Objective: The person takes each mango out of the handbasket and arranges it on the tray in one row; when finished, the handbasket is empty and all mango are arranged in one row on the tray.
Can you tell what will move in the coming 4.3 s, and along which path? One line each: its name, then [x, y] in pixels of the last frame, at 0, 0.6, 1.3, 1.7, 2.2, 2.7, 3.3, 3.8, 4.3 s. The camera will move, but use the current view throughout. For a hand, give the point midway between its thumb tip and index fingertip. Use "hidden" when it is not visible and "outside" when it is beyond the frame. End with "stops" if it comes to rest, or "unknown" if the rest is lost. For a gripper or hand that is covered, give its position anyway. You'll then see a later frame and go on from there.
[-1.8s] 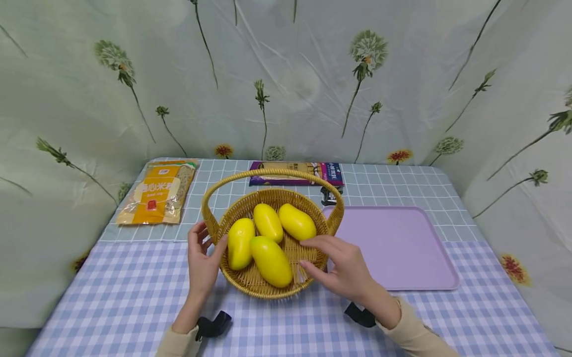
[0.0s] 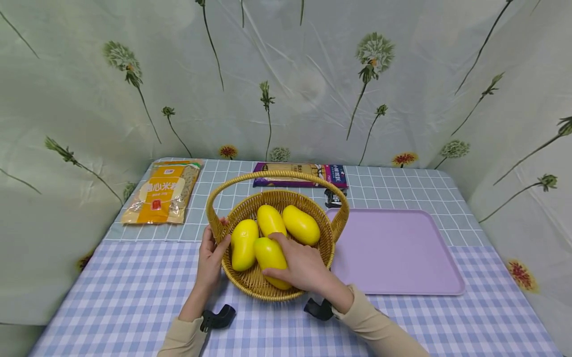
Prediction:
yellow mango: [273, 263] [275, 263] [274, 261] [280, 258] [299, 255] [326, 252] [360, 249] [373, 246] [371, 244]
right hand: [264, 254] [265, 253] [266, 253] [274, 251] [299, 249] [330, 246] [366, 244] [380, 238] [375, 236]

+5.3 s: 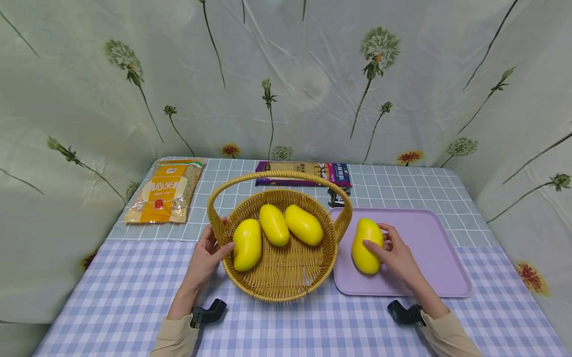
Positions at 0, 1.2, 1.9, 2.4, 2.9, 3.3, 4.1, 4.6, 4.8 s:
right hand: [370, 234] [364, 234] [369, 235] [382, 232] [381, 237] [364, 242] [319, 245] [296, 237] [293, 236]

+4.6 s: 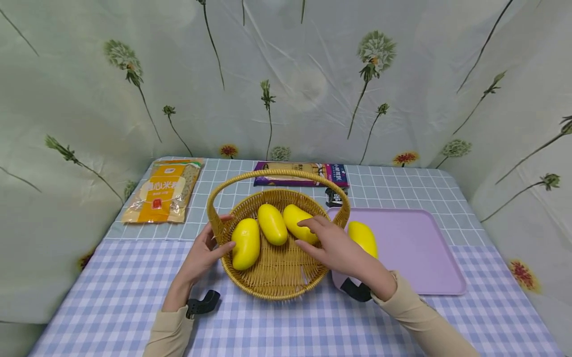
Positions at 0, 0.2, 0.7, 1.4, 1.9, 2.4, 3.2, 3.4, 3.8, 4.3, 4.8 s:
yellow mango: [301, 224] [301, 224] [299, 223] [297, 224] [296, 228] [295, 231] [295, 232] [295, 233] [297, 233] [299, 230] [308, 238]
right hand: [295, 236] [291, 235] [289, 225] [289, 222] [290, 227] [290, 228] [291, 229] [291, 229] [292, 228] [295, 226] [307, 237]

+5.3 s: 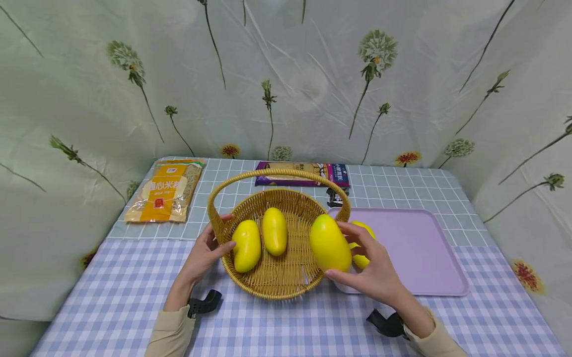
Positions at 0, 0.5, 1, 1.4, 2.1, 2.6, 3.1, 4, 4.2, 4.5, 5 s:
yellow mango: [330, 246] [367, 243] [395, 234] [396, 236] [392, 243] stops
right hand: [330, 249] [369, 244] [397, 229] [396, 228] [391, 233] [388, 234] [388, 234] [393, 238] [383, 242] [358, 249] [310, 253]

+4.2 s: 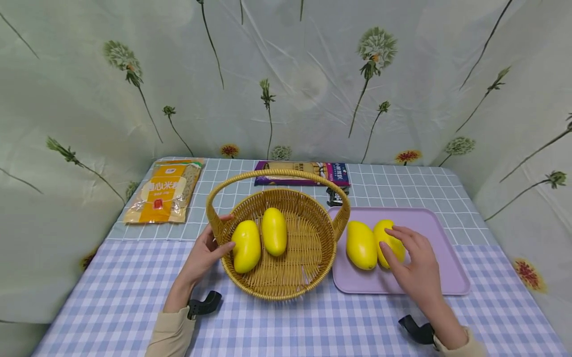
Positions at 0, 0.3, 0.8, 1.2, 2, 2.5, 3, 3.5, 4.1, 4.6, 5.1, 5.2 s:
yellow mango: [274, 232] [274, 232] [274, 232] [274, 232] [274, 232] [273, 229] [276, 228] [279, 230] [282, 235] [285, 233] [289, 241] [292, 242]
right hand: [383, 242] [358, 250] [309, 254] [280, 240] [268, 227] [266, 222] [268, 222] [271, 225] [272, 228] [276, 224] [285, 235] [288, 237]

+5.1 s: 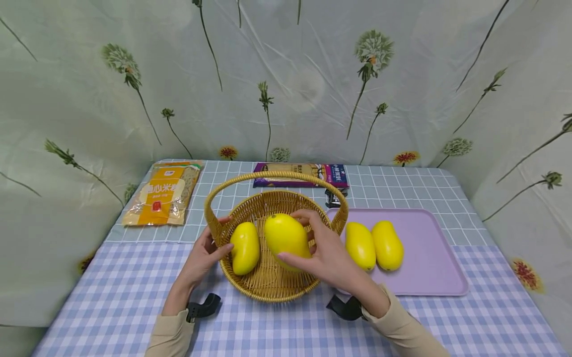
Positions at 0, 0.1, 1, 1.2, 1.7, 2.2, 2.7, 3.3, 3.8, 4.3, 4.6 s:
yellow mango: [288, 242] [290, 244] [349, 243] [364, 241] [401, 229] [423, 224] [423, 230] [419, 238] [416, 243] stops
right hand: [283, 236] [286, 238] [351, 239] [368, 236] [408, 223] [431, 217] [431, 220] [426, 229] [422, 233] stops

